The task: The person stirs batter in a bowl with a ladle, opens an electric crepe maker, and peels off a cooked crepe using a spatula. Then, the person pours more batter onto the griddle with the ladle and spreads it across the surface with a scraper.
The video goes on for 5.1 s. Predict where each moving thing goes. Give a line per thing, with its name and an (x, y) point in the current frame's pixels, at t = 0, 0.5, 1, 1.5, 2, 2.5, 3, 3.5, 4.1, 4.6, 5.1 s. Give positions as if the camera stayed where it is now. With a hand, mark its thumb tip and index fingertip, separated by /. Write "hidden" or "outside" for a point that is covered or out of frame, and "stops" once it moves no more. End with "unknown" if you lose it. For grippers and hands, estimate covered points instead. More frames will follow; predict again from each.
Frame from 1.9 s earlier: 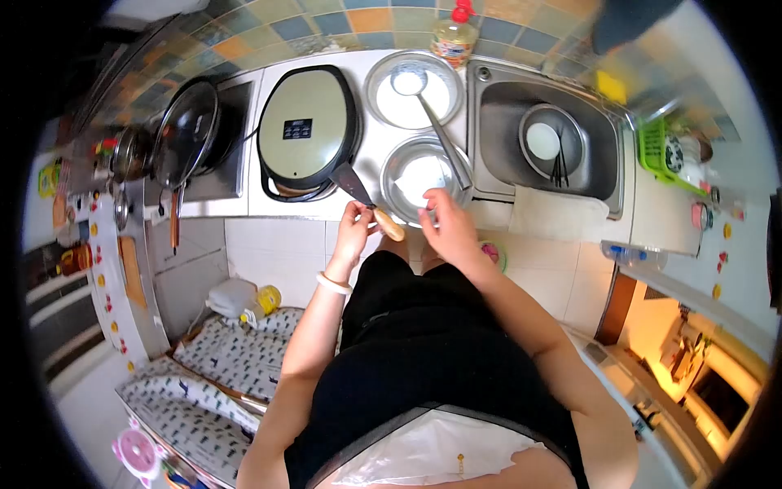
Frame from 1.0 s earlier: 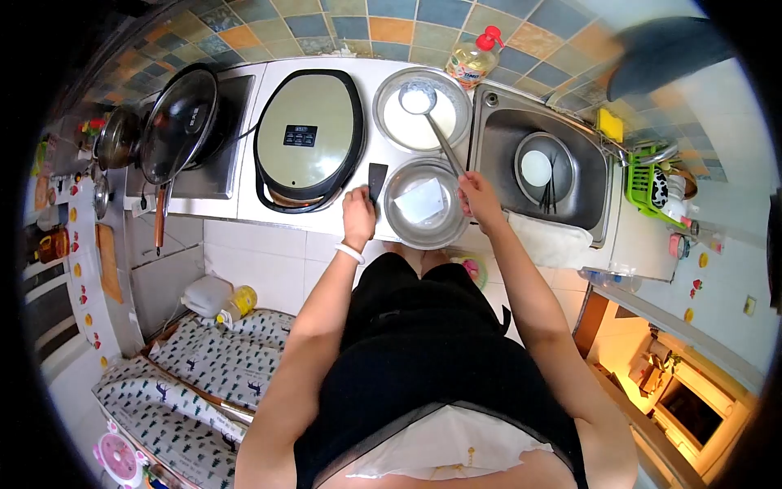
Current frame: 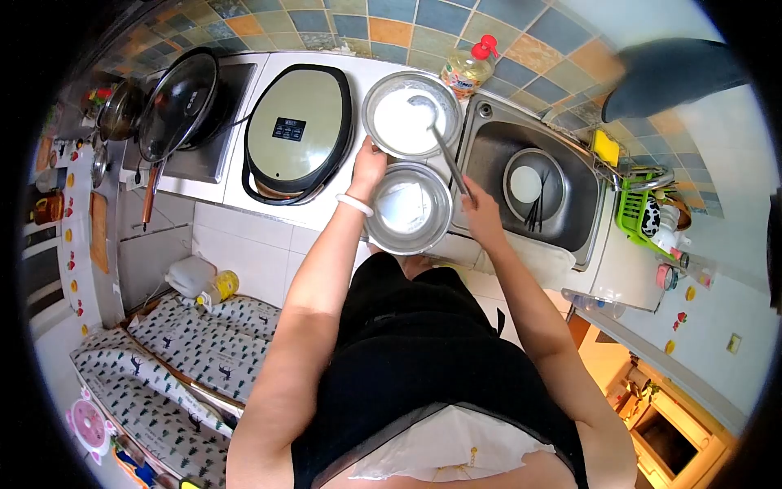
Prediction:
long-handled steel ladle: (444, 148) (435, 150) (434, 157) (433, 158) (432, 155) (427, 155) (421, 158) stops
left hand: (383, 154)/(377, 135) (385, 151)/(374, 135) (380, 131)/(377, 125) (389, 128)/(389, 121) (387, 121)/(386, 119) (400, 113)/(399, 114) (520, 151)/(521, 151) (528, 186)/(531, 184) (521, 187)/(520, 183) (513, 185)/(514, 183) (506, 199)/(508, 191)
right hand: (465, 196)/(463, 177) (464, 199)/(463, 183) (464, 204)/(461, 190) (464, 210)/(460, 193) (465, 208)/(462, 190) (447, 199)/(446, 183) (502, 211)/(498, 203) (557, 232)/(554, 227) (553, 231)/(552, 224) (555, 235)/(555, 227) (566, 232)/(564, 226)

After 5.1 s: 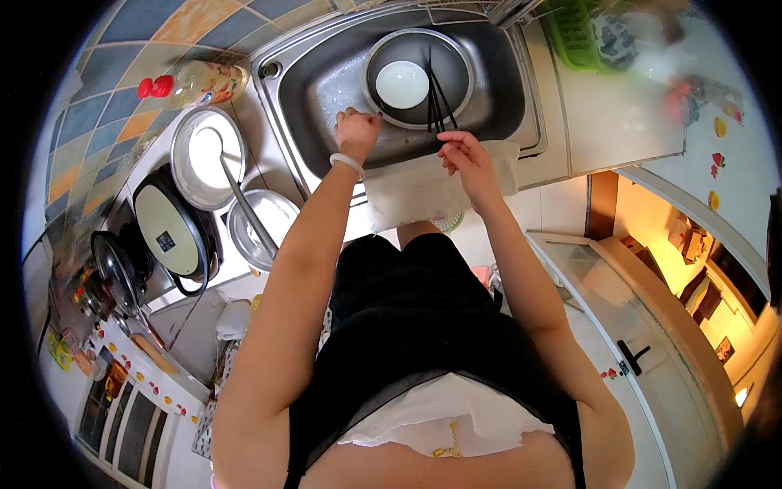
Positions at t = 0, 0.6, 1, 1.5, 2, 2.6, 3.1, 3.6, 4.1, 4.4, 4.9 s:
long-handled steel ladle: (237, 192) (237, 192) (237, 192) (237, 192) (237, 192) (229, 186) (222, 181) (219, 157) (227, 201) (223, 204) (226, 189)
left hand: (373, 129)/(373, 117) (397, 170)/(389, 170) (390, 173)/(389, 158) (309, 213)/(312, 188) (302, 261)/(308, 252) (227, 245)/(217, 221) (212, 231)/(208, 206) (207, 229)/(206, 207) (208, 227)/(210, 203) (205, 231)/(207, 208) (212, 220)/(209, 199)
right hand: (446, 147)/(441, 138) (435, 171)/(428, 159) (412, 183)/(405, 170) (260, 356)/(253, 348) outside (239, 231)/(242, 228) (261, 235)/(237, 219) (260, 200)/(231, 185) (238, 244)/(244, 228) (236, 248)/(242, 230) (256, 256)/(254, 231)

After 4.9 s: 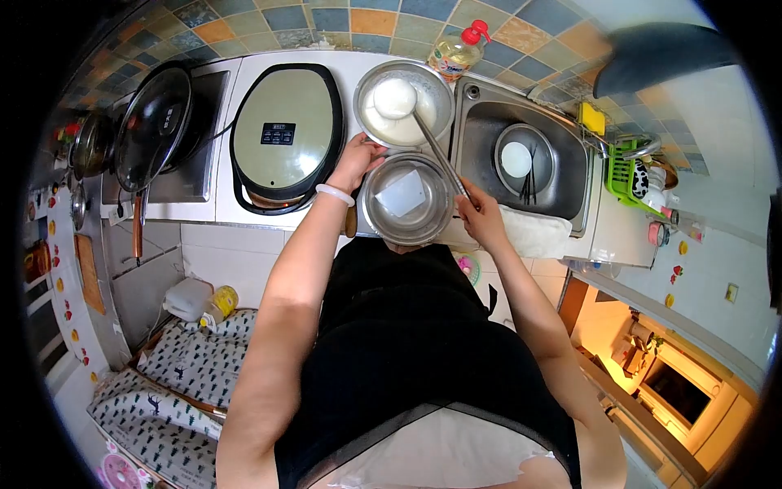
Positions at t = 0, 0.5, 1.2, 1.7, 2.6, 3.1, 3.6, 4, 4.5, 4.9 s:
long-handled steel ladle: (429, 137) (442, 124) (424, 117) (451, 138) (439, 97) (452, 122) (425, 103) (448, 113) stops
left hand: (375, 150)/(375, 135) (376, 148)/(364, 131) (375, 140)/(359, 118) (375, 138)/(364, 116) (375, 140)/(361, 119) (382, 144)/(364, 130) (371, 135)/(361, 124) (376, 142)/(361, 133) (373, 131)/(370, 133) (376, 134)/(380, 130)
right hand: (457, 198)/(456, 180) (481, 192)/(480, 164) (456, 167)/(450, 137) (515, 174)/(497, 153) (501, 123)/(484, 107) (499, 154)/(490, 144) (481, 132)/(463, 117) (493, 148)/(486, 132) (491, 146)/(483, 137) (492, 157)/(488, 151)

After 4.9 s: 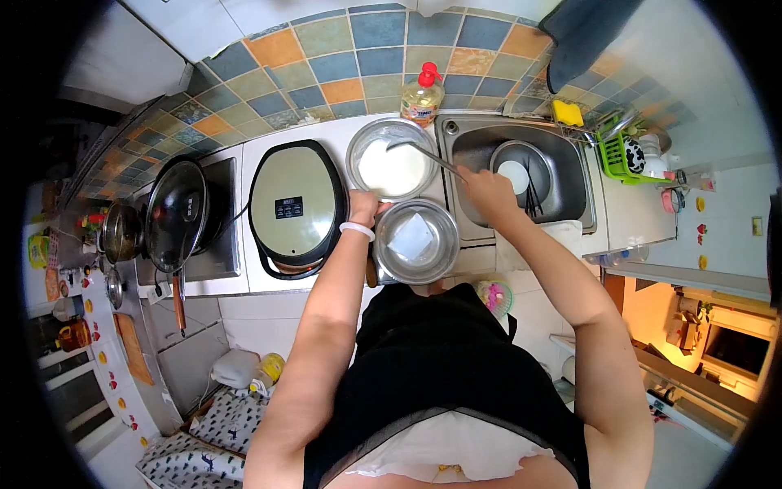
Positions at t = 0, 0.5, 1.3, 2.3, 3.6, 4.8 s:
long-handled steel ladle: (429, 155) (425, 193) (414, 166) (410, 173) (410, 184) (422, 168)
left hand: (373, 191)/(375, 186) (387, 196)/(395, 188) (371, 199)/(361, 192) (370, 200)/(363, 194) (387, 221)/(372, 201) (389, 217)/(374, 197)
right hand: (471, 184)/(467, 180) (451, 204)/(456, 218) (455, 219)/(455, 206) (457, 224)/(452, 204) (429, 222)/(426, 229) (460, 228)/(451, 212)

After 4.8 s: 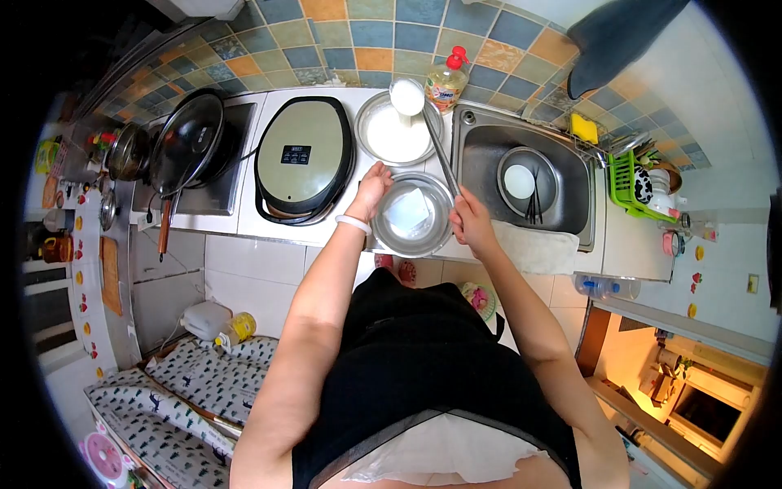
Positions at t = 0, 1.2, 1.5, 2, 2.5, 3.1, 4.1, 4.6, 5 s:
long-handled steel ladle: (433, 134) (410, 142) (423, 142) (415, 168) (402, 164) (418, 161) (420, 148) (414, 149) (397, 152)
right hand: (457, 198)/(452, 184) (439, 193)/(434, 168) (444, 188)/(443, 168) (439, 186)/(432, 189) (425, 193)/(418, 197) (439, 207)/(431, 196) (444, 213)/(446, 189) (424, 206)/(429, 181) (391, 217)/(408, 191)

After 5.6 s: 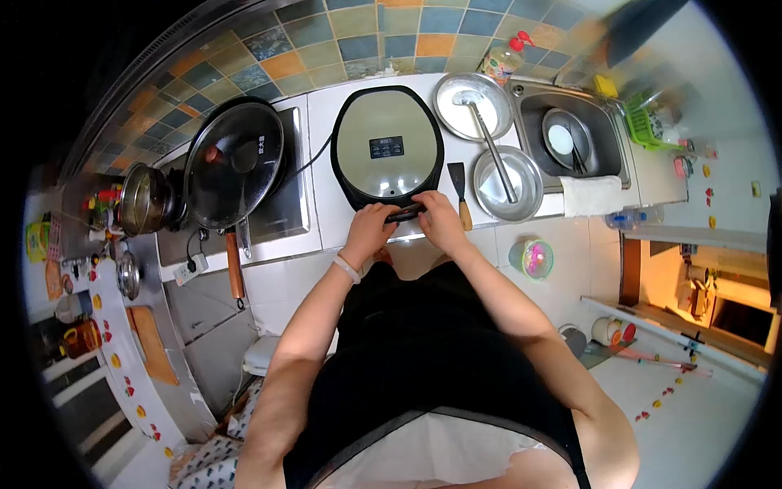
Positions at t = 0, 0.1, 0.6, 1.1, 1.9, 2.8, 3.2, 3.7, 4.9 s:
black spatula with wooden handle: (461, 196) (461, 196) (461, 196) hidden hidden (459, 184) (455, 195) (454, 199) (428, 190)
green and black crepe maker lid: (386, 147) (387, 147) (387, 147) (384, 128) (387, 59) (386, 45) (374, 45) stops
left hand: (394, 226)/(397, 211) (390, 227)/(395, 213) (390, 224)/(396, 213) (381, 180)/(381, 161) (365, 4)/outside (393, 24)/outside (391, 154)/(400, 132) (358, 197)/(365, 181) (348, 210)/(354, 196)
right hand: (424, 216)/(418, 199) (418, 220)/(412, 203) (415, 224)/(407, 212) (412, 180)/(405, 162) (421, 120)/(425, 86) (457, 201)/(457, 193) (456, 214)/(459, 210) (451, 221)/(464, 203) (428, 197)/(426, 191)

